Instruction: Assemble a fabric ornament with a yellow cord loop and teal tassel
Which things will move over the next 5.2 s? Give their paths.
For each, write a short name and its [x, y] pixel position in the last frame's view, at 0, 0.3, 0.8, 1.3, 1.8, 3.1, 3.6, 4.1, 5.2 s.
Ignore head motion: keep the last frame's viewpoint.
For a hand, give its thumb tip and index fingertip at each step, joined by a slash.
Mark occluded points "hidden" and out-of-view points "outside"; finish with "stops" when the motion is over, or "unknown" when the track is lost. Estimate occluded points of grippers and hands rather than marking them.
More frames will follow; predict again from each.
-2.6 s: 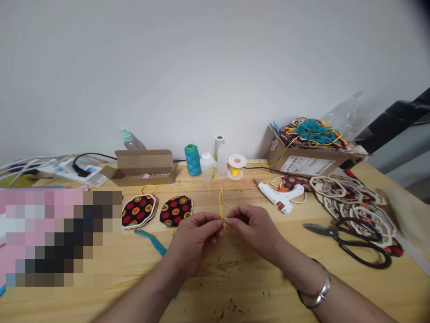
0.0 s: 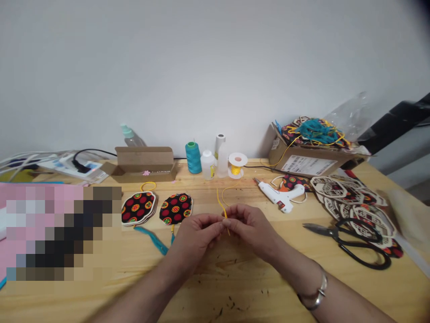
yellow cord loop: [224, 210] [226, 209] [226, 209] [227, 209] [230, 207] [231, 207] [232, 206] [230, 206] [228, 206]
left hand: [229, 222]/[228, 230] [228, 221]/[230, 224] [229, 222]/[229, 224] [229, 222]/[229, 219] [229, 223]/[230, 219] [226, 229]/[231, 232] [225, 233]/[227, 240] [223, 226]/[232, 223] [219, 224]/[228, 224]
right hand: [223, 222]/[224, 223] [222, 220]/[222, 221] [221, 226]/[221, 221] [223, 224]/[224, 221] [226, 223]/[229, 226] [230, 217]/[232, 221] [230, 217]/[233, 222] [229, 218]/[230, 223] [229, 220]/[230, 226]

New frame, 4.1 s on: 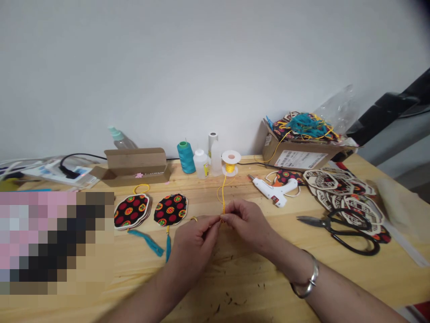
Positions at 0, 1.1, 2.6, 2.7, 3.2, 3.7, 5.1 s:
yellow cord loop: [224, 204] [222, 205] [224, 205] [224, 205] [221, 211] [217, 210] [217, 207]
left hand: [218, 225]/[227, 221] [214, 222]/[223, 222] [218, 223]/[226, 224] [219, 223]/[225, 225] [223, 225]/[225, 233] [219, 218]/[220, 224] [219, 215]/[221, 221]
right hand: [224, 216]/[225, 221] [223, 218]/[224, 224] [222, 219]/[224, 221] [222, 219]/[225, 221] [221, 226]/[226, 220] [223, 220]/[219, 216] [220, 216]/[223, 218]

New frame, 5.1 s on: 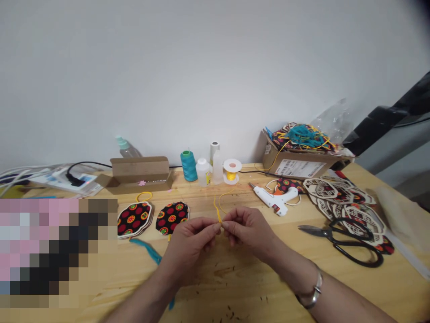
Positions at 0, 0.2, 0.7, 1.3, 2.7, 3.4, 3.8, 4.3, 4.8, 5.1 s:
yellow cord loop: [219, 215] [218, 215] [215, 213] [215, 214] [224, 213] stops
left hand: [222, 224]/[223, 230] [221, 224]/[223, 231] [218, 222]/[218, 227] [217, 222]/[217, 228] [225, 227]/[224, 243] [224, 227]/[225, 238] [221, 224]/[220, 230] [223, 229]/[224, 233] [222, 233]/[227, 236] [218, 225]/[220, 220]
right hand: [222, 224]/[225, 226] [222, 225]/[224, 227] [225, 226]/[223, 231] [224, 236]/[218, 233] [222, 223]/[224, 230] [224, 225]/[226, 231] stops

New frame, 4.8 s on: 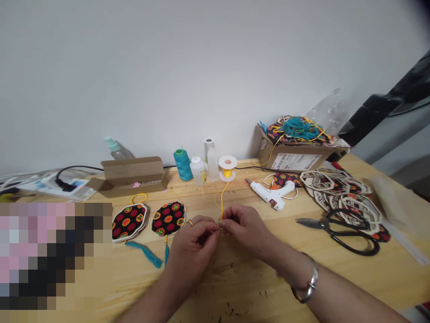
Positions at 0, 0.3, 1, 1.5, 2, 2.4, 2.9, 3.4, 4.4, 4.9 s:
yellow cord loop: [222, 208] [222, 209] [220, 212] [220, 211] [219, 211] [220, 212] [219, 215] [211, 216] [214, 213] [210, 213]
left hand: [218, 231]/[223, 234] [213, 223]/[216, 218] [215, 230]/[223, 229] [219, 228]/[221, 232] [221, 231]/[220, 235] [220, 232]/[219, 237] [220, 236]/[217, 242] [214, 222]/[214, 229] [214, 224]/[213, 228] [212, 219]/[211, 225]
right hand: [223, 223]/[223, 227] [221, 224]/[222, 228] [222, 224]/[223, 228] [222, 223]/[223, 230] [220, 224]/[222, 231] [219, 227]/[222, 232] [218, 234]/[220, 235] [222, 225]/[220, 229] [218, 244]/[216, 236] [222, 226]/[216, 227]

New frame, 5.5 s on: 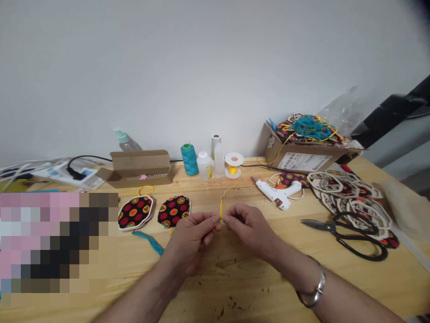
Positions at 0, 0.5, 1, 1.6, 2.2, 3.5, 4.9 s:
left hand: [222, 217]/[221, 226] [224, 220]/[224, 230] [224, 220]/[224, 232] [224, 219]/[223, 229] [224, 219]/[224, 223] [223, 220]/[228, 227] [226, 225]/[224, 229]

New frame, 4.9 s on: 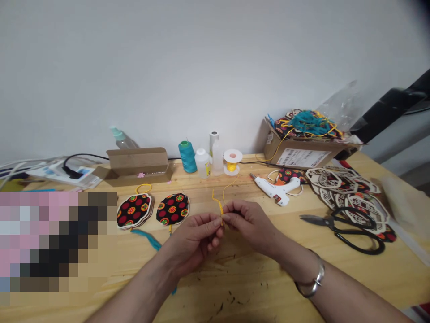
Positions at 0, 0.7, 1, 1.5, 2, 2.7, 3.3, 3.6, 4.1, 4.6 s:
right hand: [224, 217]/[222, 222] [224, 218]/[216, 216] [227, 216]/[221, 218] [227, 220]/[224, 224] [228, 225]/[227, 230] [227, 227]/[222, 226] [226, 227]/[216, 222] [231, 212]/[218, 207] [231, 216]/[224, 222] [232, 221]/[227, 225]

